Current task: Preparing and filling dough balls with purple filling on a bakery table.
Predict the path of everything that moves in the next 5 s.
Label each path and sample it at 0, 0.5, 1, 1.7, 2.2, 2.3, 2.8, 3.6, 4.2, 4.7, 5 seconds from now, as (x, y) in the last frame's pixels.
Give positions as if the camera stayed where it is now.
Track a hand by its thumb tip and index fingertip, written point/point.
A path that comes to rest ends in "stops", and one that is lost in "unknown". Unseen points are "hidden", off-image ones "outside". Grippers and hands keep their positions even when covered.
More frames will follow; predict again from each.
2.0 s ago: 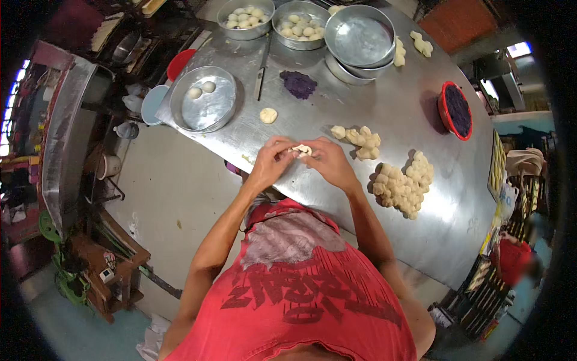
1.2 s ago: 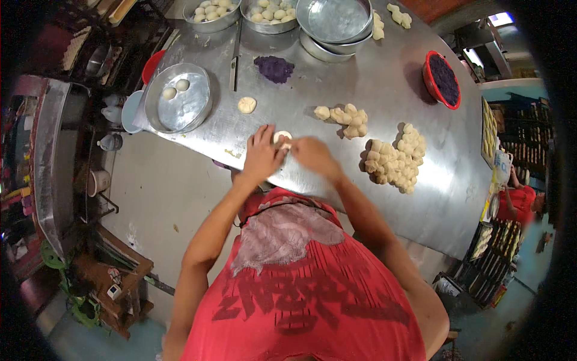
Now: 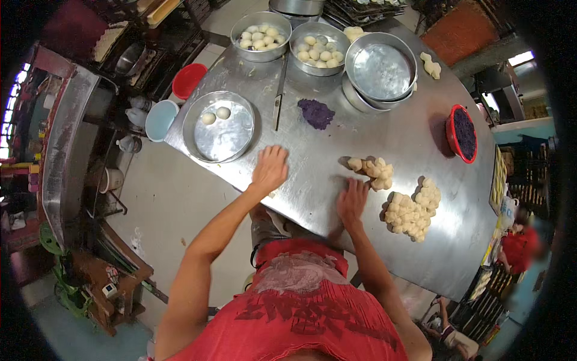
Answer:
filled dough ball: hidden hidden hidden (324, 194) (239, 122) (240, 123) (237, 118) stops
filled dough ball: hidden hidden hidden (276, 188) (243, 160) (237, 155) (207, 129) stops
dough ball: (354, 164) (354, 164) (354, 164) (354, 164) (354, 164) (354, 164) (354, 164) (257, 172) (307, 178) (316, 187) (321, 186)
dab of purple filling: hidden hidden hidden hidden hidden hidden hidden hidden (307, 177) (319, 189) (324, 188)
left hand: (285, 167)/(285, 159) (293, 164)/(295, 157) (292, 171)/(293, 166) (282, 190)/(283, 180) (212, 141)/(210, 126) (214, 142)/(212, 128) (213, 133)/(204, 117) (266, 172)/(267, 169) (302, 179)/(307, 170) (312, 190)/(316, 179) (315, 194)/(320, 180)
right hand: (347, 191)/(348, 182) (332, 188)/(334, 178) (332, 193)/(333, 185) (324, 185)/(325, 181) (242, 124)/(244, 119) (243, 126)/(246, 121) (269, 156)/(269, 149) (322, 123)/(324, 116) (317, 178)/(318, 164) (324, 189)/(323, 182) (328, 195)/(328, 187)

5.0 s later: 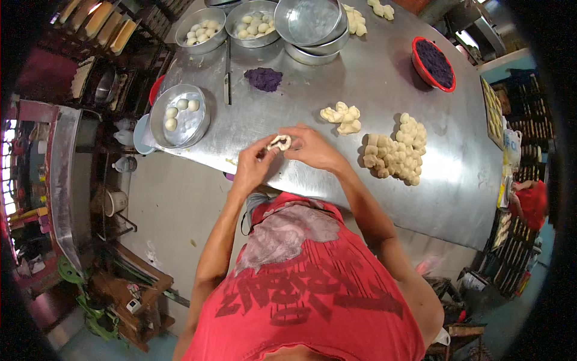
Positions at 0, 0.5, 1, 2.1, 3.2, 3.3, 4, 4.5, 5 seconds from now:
dough ball: (280, 143) (284, 143) (284, 144) (255, 118) stops
dough ball: hidden hidden hidden (308, 118) (242, 154) (225, 152) (263, 144) (267, 151) (279, 150)
small cluster of dough pieces: (342, 117) (342, 117) (338, 114) (321, 131) (349, 117) stops
left hand: (274, 151)/(276, 136) (277, 146)/(280, 140) (284, 142)/(281, 133) (309, 128)/(312, 121) (237, 153)/(244, 149) (220, 152)/(227, 148) (255, 142)/(263, 135) (264, 150)/(264, 138) (274, 150)/(274, 144)
right hand: (284, 147)/(283, 140) (291, 144)/(288, 137) (324, 127)/(324, 121) (332, 123)/(326, 118) (269, 156)/(263, 150) (273, 122)/(271, 115) (272, 143)/(271, 133) (273, 149)/(271, 142) (283, 148)/(282, 142)

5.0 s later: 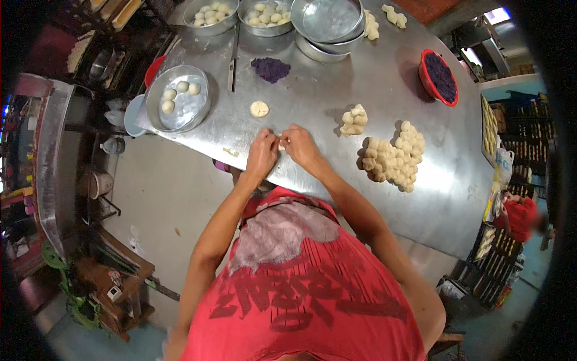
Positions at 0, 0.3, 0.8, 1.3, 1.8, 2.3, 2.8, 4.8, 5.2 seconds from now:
dough ball: (259, 109) (259, 109) (260, 107) hidden hidden hidden hidden (172, 115) (172, 115)
dough ball: (281, 143) (281, 141) (276, 141) hidden hidden hidden (184, 116) stops
small cluster of dough pieces: (353, 119) (353, 119) (353, 119) (353, 119) (353, 119) (353, 119) (353, 119) (341, 95) (368, 95)
left hand: (275, 142)/(276, 137) (276, 146)/(276, 138) (259, 112)/(253, 104) (256, 117)/(250, 111) (254, 117)/(252, 106) (255, 136)/(260, 127) (261, 119)/(264, 110) (281, 140)/(274, 120) (285, 144)/(286, 137)
right hand: (285, 141)/(284, 135) (290, 144)/(286, 141) (281, 144)/(282, 134) (306, 126)/(310, 122) (293, 117)/(291, 112) (296, 129)/(297, 128) (299, 110)/(298, 107) (345, 99)/(340, 96) (364, 98)/(359, 95)

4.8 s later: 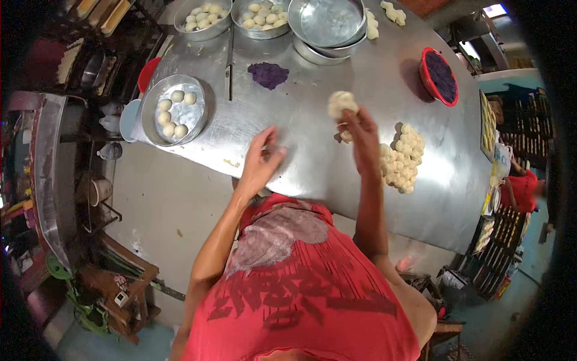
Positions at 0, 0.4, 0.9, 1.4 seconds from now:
small cluster of dough pieces: (342, 105) (369, 103) (338, 107) (334, 102)
torn dough piece: hidden (283, 156) (261, 156) (244, 157)
left hand: (282, 152)/(274, 132) (286, 155)/(287, 146) (258, 149)/(270, 146) (243, 155)/(251, 152)
right hand: (347, 110)/(341, 105) (365, 108)/(360, 103) (332, 119)/(330, 108) (328, 126)/(329, 118)

